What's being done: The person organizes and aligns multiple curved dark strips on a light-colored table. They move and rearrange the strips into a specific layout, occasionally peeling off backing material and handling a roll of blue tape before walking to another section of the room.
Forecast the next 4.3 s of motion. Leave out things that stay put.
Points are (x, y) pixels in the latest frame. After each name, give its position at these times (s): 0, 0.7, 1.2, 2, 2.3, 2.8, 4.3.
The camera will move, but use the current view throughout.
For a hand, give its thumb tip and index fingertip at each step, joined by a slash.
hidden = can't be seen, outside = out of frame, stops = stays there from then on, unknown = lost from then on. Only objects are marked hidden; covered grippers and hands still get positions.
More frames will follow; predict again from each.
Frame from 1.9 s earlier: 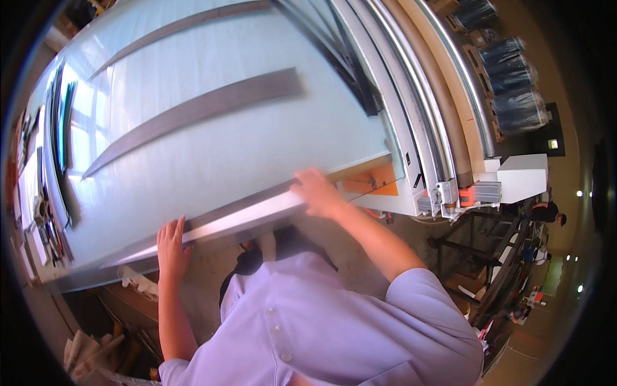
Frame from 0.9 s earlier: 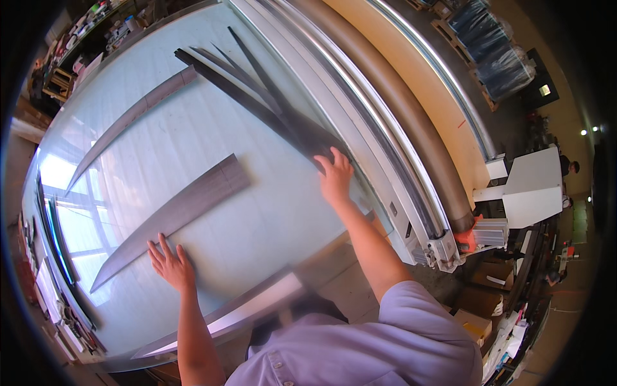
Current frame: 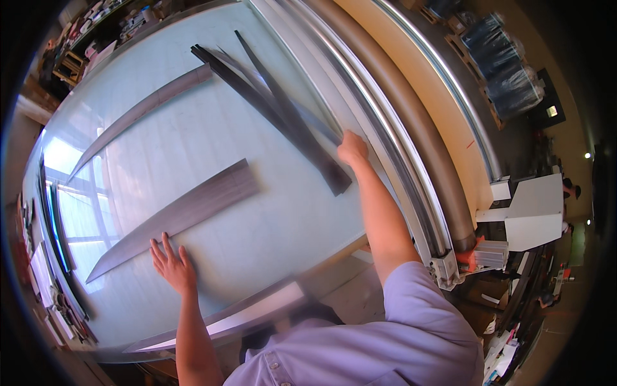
stack of dark tapered strips: (270, 109) (210, 170) (189, 249) (190, 244) (192, 216) (196, 240) (187, 242)
left hand: (179, 247)/(163, 234) (187, 246)/(166, 229) (140, 268)/(142, 260) (168, 263)/(156, 245) (177, 238)/(164, 219) (188, 271)/(175, 250) (262, 274)/(252, 251)
right hand: (338, 148)/(349, 134) (273, 255)/(275, 257) (218, 215)/(212, 197) (224, 238)/(218, 213) (223, 215)/(224, 183) (337, 221)/(343, 207) (270, 245)/(269, 245)

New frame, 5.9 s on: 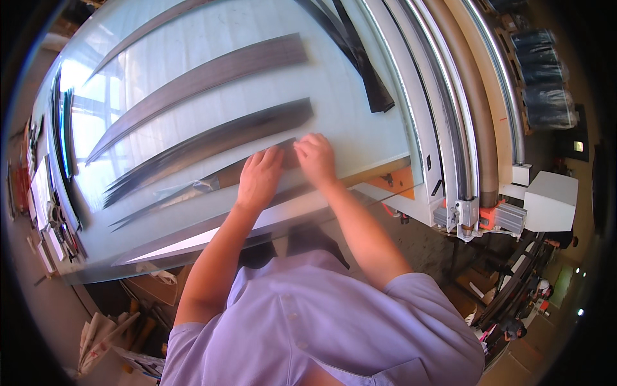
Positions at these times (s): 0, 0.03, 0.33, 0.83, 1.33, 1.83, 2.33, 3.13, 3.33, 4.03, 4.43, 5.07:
dark tapered strip with clear film: (207, 184) (207, 184) (205, 183) (204, 182) (193, 182) (179, 193) (169, 163) (169, 183) (181, 174) (193, 193) stops
dark tapered strip with clear film: hidden hidden hidden hidden hidden hidden hidden hidden hidden (187, 148) (187, 148) (202, 170)
left hand: (280, 171)/(282, 151) (280, 171)/(282, 151) (280, 172)/(282, 151) (281, 168)/(287, 151) (265, 171)/(262, 159) (193, 185)/(178, 158) (200, 163)/(186, 139) (207, 160)/(202, 153) (208, 157)/(206, 155) (192, 179)/(193, 172) (256, 160)/(250, 129) (278, 177)/(273, 146)
right hand: (299, 144)/(300, 145) (298, 145)/(299, 146) (300, 143)/(301, 140) (295, 144)/(295, 142) (297, 150)/(301, 149) (283, 139)/(284, 139) (284, 124)/(284, 124) (268, 119)/(267, 114) (266, 98)/(264, 77) (273, 144)/(263, 132) (327, 143)/(328, 138) (298, 137)/(300, 135)

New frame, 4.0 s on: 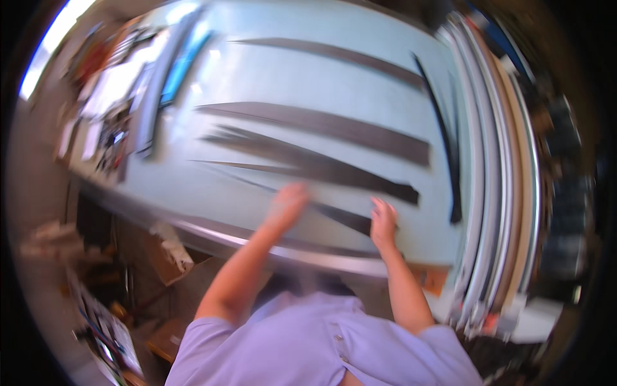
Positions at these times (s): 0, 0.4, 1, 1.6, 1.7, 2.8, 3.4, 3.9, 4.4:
dark tapered strip with clear film: (299, 173) (299, 173) (312, 200) (323, 199) (326, 199) (344, 205) stops
left hand: (301, 201)/(303, 196) (368, 220)/(379, 195) (374, 240)/(384, 216) (373, 240)/(384, 219) (375, 240)/(386, 220) (378, 217)/(390, 196) (375, 239)/(383, 216) (375, 238)/(384, 219) (382, 230)/(389, 218)
right hand: (376, 214)/(375, 201) (413, 232)/(415, 229) (399, 219)/(401, 218) (398, 222)/(401, 219) (398, 223)/(399, 220) (406, 213)/(406, 212) (397, 218)/(398, 219) stops

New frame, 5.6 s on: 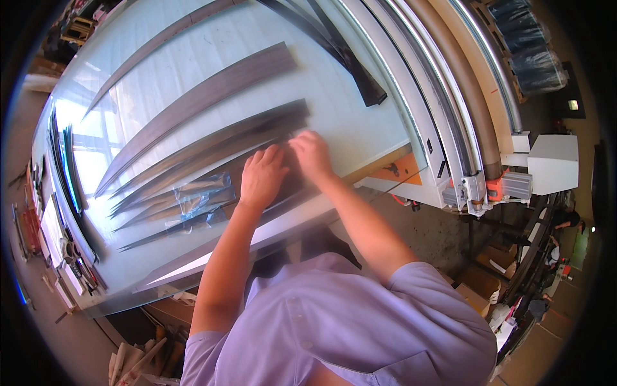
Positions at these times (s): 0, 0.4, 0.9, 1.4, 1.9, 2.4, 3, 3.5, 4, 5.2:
dark tapered strip with clear film: hidden hidden hidden hidden (209, 157) (208, 157) (210, 156) (208, 158) (227, 154) (209, 171)
left hand: (285, 171)/(282, 151) (288, 164)/(289, 149) (286, 166)/(284, 147) (204, 156)/(198, 152) (289, 175)/(279, 148) (289, 174)/(285, 148) (290, 174)/(289, 150) (290, 173)/(288, 152) (221, 163)/(214, 155) (293, 169)/(290, 146)
right hand: (295, 143)/(294, 141) (294, 143)/(292, 140) (295, 144)/(294, 141) (298, 149)/(297, 146) (300, 144)/(300, 144) (307, 142)/(306, 138) (292, 146)/(291, 143) (295, 146)/(294, 145) (305, 135)/(305, 131) (299, 139)/(298, 138)

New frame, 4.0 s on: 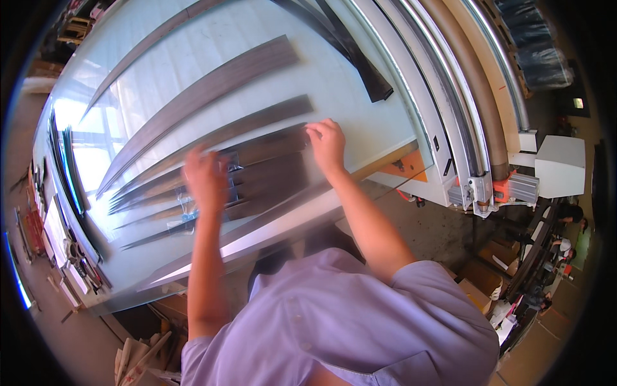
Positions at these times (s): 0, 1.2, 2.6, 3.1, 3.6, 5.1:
dark tapered strip with clear film: (227, 156) (209, 177) stops
left hand: (222, 161)/(214, 153) (296, 167)/(293, 143) (297, 166)/(289, 148) (295, 167)/(290, 157) (295, 165)/(291, 145) (292, 164)/(286, 147)
right hand: (309, 131)/(308, 128) (302, 136)/(302, 134) (305, 131)/(307, 130) (304, 130)/(306, 131) (298, 140)/(299, 141) (306, 131)/(308, 130)

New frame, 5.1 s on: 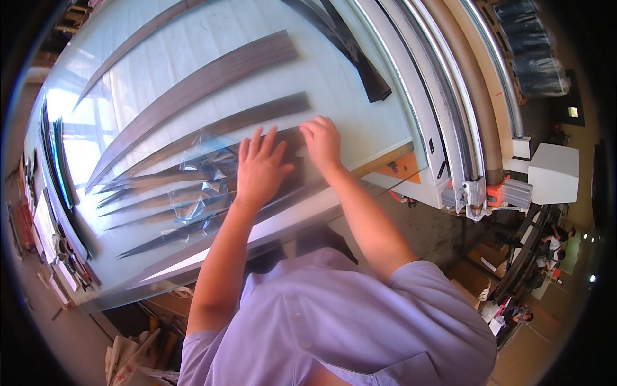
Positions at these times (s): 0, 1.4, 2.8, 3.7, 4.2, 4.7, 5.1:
left hand: (287, 162)/(281, 145) (291, 168)/(288, 147) (291, 165)/(286, 143) (260, 152)/(253, 134) (262, 163)/(262, 148) (265, 164)/(262, 147) (254, 158)/(249, 136)
right hand: (301, 128)/(303, 128) (292, 140)/(292, 139) (295, 136)/(297, 136) (295, 136)/(296, 135) (311, 140)/(316, 139) (289, 153)/(292, 153) (292, 144)/(291, 140)

